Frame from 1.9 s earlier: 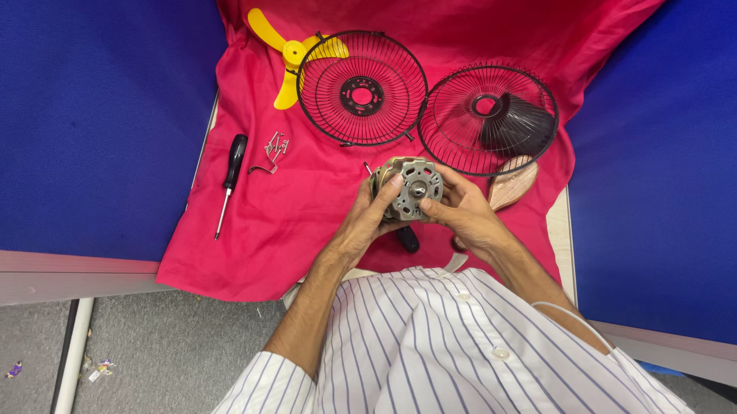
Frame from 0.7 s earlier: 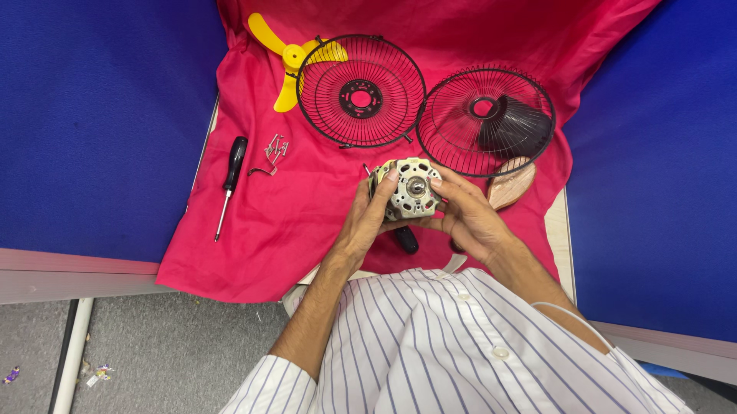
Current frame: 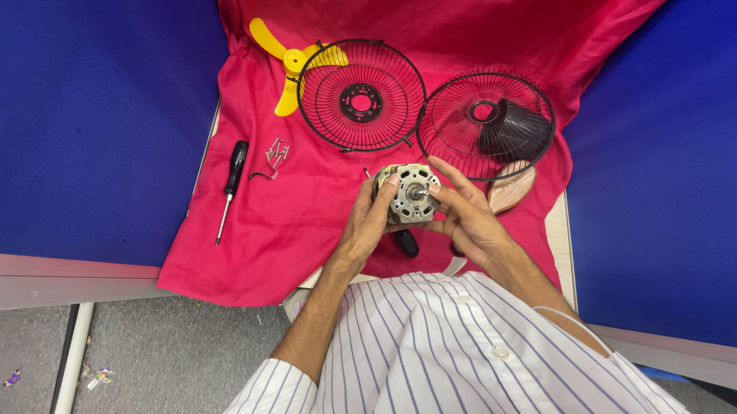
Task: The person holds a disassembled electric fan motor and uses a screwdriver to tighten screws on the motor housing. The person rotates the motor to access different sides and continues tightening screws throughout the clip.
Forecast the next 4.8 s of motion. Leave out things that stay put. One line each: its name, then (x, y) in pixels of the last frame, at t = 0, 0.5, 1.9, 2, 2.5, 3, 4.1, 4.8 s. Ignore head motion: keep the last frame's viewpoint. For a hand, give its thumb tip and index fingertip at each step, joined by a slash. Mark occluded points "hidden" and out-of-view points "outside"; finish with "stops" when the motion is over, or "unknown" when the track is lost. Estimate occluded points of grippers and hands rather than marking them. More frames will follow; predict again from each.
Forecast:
metal fan motor: (409, 193) (409, 193) (408, 197) (408, 198) (408, 201) (402, 204) (383, 188) (388, 188)
left hand: (389, 179)/(397, 176) (401, 183)/(396, 172) (402, 185)/(387, 176) (407, 192)/(387, 174) (418, 200)/(393, 178) (400, 194)/(395, 194) (365, 181)/(388, 187) (372, 181)/(392, 179)
right hand: (435, 189)/(430, 161) (436, 184)/(424, 165) (436, 190)/(423, 175) (438, 190)/(423, 172) (436, 180)/(415, 174) (424, 189)/(409, 182) (413, 200)/(405, 180) (407, 220)/(409, 159)

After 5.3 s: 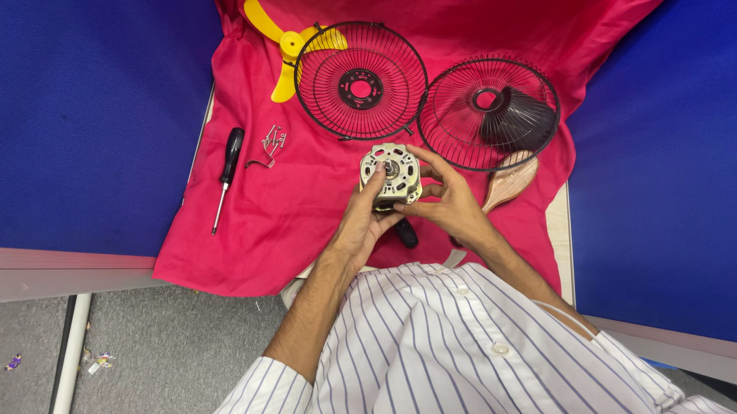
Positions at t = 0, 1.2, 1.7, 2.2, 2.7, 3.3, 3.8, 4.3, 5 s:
metal fan motor: (390, 176) (394, 177) (395, 178) (395, 178) (391, 177) (408, 182) (409, 182) (392, 197) (320, 184)
left hand: (376, 167)/(395, 168) (382, 168)/(392, 167) (384, 170)/(390, 168) (386, 171)/(392, 171) (380, 169)/(387, 166) (390, 174)/(392, 172) (394, 177)/(400, 183) (377, 195)/(389, 202) (306, 187)/(320, 188)
right hand: (399, 211)/(408, 148) (407, 214)/(410, 146) (407, 213)/(411, 146) (409, 214)/(412, 148) (425, 186)/(420, 147) (443, 172)/(426, 164) (445, 173)/(427, 161) (422, 181)/(408, 178) (316, 144)/(311, 134)

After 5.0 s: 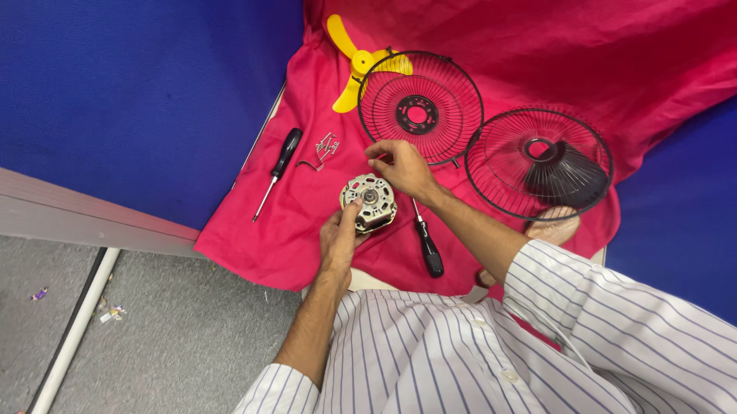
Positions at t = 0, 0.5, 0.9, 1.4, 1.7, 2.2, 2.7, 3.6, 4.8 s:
metal fan motor: (368, 202) (350, 201) (349, 203) (363, 202) (395, 199) (447, 227) (445, 223) (441, 231) (441, 232)
small silver screw: hidden hidden hidden (349, 159) (410, 158) (464, 207) (456, 204) (447, 209) (450, 214)
left hand: (356, 202)/(367, 205) (338, 201)/(349, 206) (336, 201)/(345, 208) (351, 199)/(357, 206) (386, 195)/(386, 197) (443, 223)/(437, 215) (442, 220)/(432, 213) (447, 234)/(425, 212) (450, 240)/(432, 210)
right hand: (371, 163)/(368, 153) (335, 162)/(329, 154) (336, 173)/(333, 165) (349, 159)/(350, 151) (417, 158)/(416, 150) (475, 205)/(472, 197) (467, 206)/(466, 197) (454, 213)/(452, 205) (456, 219)/(454, 214)

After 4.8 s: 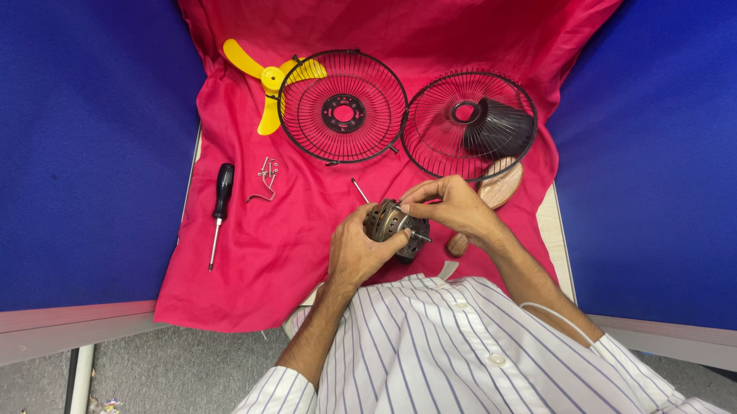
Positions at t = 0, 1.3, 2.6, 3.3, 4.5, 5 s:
metal fan motor: (396, 229) (396, 229) (333, 241) (310, 243) (370, 235) (367, 234)
small silver screw: hidden hidden hidden (263, 190) (371, 203) (373, 201)
left hand: (405, 235)/(381, 210) (401, 229)/(379, 196) (326, 232)/(309, 218) (302, 234)/(290, 226) (387, 242)/(361, 200) (382, 238)/(359, 200)
right hand: (407, 211)/(404, 207) (400, 205)/(392, 197) (300, 166)/(299, 159) (270, 188)/(264, 184) (379, 202)/(374, 202) (380, 198)/(370, 200)

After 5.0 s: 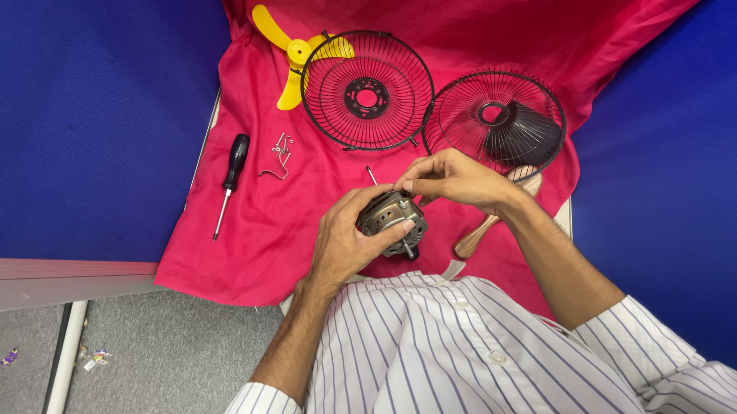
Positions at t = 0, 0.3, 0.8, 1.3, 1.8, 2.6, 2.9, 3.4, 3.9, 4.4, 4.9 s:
metal fan motor: (391, 222) (390, 221) (384, 222) (373, 220) (361, 209) (339, 187) (341, 188) (345, 195) stops
black-handled screwdriver: (411, 252) (411, 252) (411, 252) (411, 252) (390, 222) (417, 213) (418, 214) (416, 216) (415, 218) stops
left hand: (407, 228)/(387, 187) (405, 222)/(384, 185) (394, 218)/(377, 189) (365, 199)/(366, 195) (348, 190)/(347, 187) (350, 184)/(324, 163) (357, 188)/(330, 162) (360, 194)/(332, 171) stops
right hand: (407, 188)/(396, 189) (406, 198)/(393, 187) (394, 204)/(385, 186) (401, 194)/(404, 184) (381, 206)/(382, 183) (412, 222)/(408, 204) (417, 230)/(407, 202) (418, 229)/(406, 203) (420, 233)/(408, 208) (413, 232)/(403, 204) (413, 232)/(402, 205)

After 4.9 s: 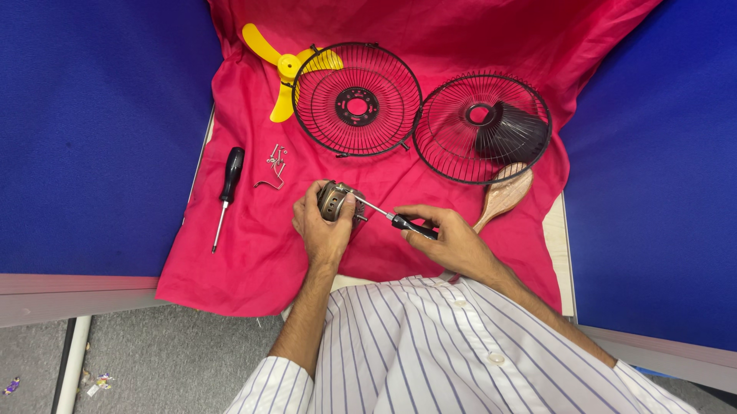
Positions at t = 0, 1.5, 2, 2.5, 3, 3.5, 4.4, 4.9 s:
black-handled screwdriver: (400, 221) (409, 204) (407, 198) (404, 193) (400, 193) (402, 199) (403, 212) (406, 205)
right hand: (408, 237)/(397, 211) (432, 200)/(430, 189) (437, 202)/(436, 188) (433, 199)/(433, 180) (427, 211)/(425, 191) (433, 188)/(433, 189) (432, 206)/(419, 212) (444, 197)/(432, 203)

